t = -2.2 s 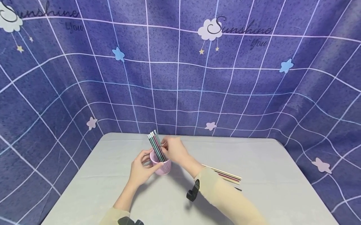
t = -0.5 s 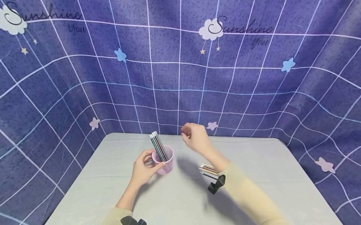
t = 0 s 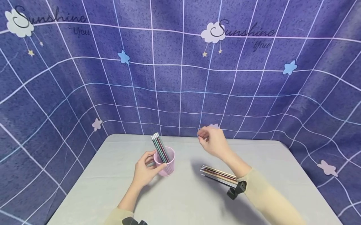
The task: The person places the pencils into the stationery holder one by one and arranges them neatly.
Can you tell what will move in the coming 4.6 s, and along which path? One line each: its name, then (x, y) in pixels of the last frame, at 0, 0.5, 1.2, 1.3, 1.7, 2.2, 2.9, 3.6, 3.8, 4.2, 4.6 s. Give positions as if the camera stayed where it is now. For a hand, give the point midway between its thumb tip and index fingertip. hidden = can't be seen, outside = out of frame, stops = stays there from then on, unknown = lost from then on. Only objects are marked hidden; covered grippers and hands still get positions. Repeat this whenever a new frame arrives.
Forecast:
yellow pencil: (223, 173) (223, 173) (223, 173) (223, 173) (223, 172) (223, 167) (211, 141) (174, 132) (167, 138) (163, 146) (162, 148)
right hand: (195, 137) (213, 149) (221, 167) (220, 170) (219, 173) (220, 169) (207, 141) (169, 134) (163, 139) (160, 149) (159, 152)

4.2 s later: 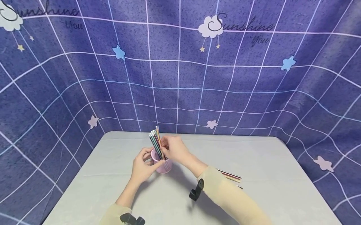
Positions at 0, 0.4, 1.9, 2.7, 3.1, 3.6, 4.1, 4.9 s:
dark green pencil: (222, 172) (222, 172) (222, 172) (222, 172) (222, 172) (219, 170) (219, 169) (201, 138)
right hand: (157, 146) (156, 150) (191, 141) (209, 169) (209, 169) (209, 170) (209, 168) (193, 133)

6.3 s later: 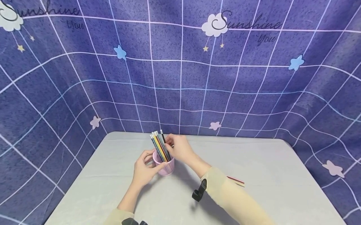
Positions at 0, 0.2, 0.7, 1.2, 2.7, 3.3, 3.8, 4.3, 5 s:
red pencil: (223, 175) (223, 175) (223, 175) (223, 175) (222, 174) (224, 164) (213, 146) (190, 131) (167, 141)
right hand: (162, 143) (161, 142) (158, 141) (160, 142) (215, 173) (217, 163) (206, 145) (186, 130) (164, 140)

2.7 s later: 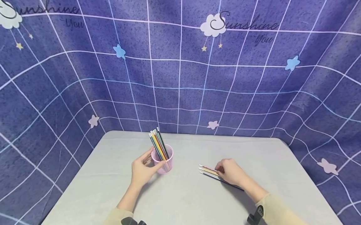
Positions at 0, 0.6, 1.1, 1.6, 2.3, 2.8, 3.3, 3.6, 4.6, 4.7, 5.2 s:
red pencil: (220, 173) (221, 162) (211, 145) (188, 130) (166, 140) (161, 145) stops
right hand: (213, 171) (215, 161) (205, 143) (184, 129) (163, 138) (160, 145) (159, 146) (163, 143) (196, 139) (199, 141) (208, 150)

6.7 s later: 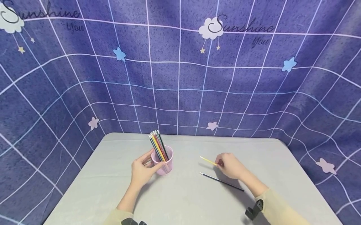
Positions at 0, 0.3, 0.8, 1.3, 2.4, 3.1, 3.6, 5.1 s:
yellow pencil: (219, 166) (215, 153) (203, 131) (180, 129) (160, 147) stops
right hand: (213, 165) (209, 151) (199, 131) (177, 130) (157, 147) (161, 146) (179, 137) (213, 160)

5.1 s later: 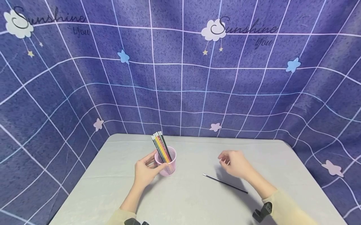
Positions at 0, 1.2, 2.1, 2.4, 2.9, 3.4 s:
dark blue pencil: (225, 183) (224, 173) (192, 141) (179, 132) (166, 143) (165, 150)
right hand: (216, 161) (217, 172) (186, 139) (175, 131) (163, 140) (161, 149)

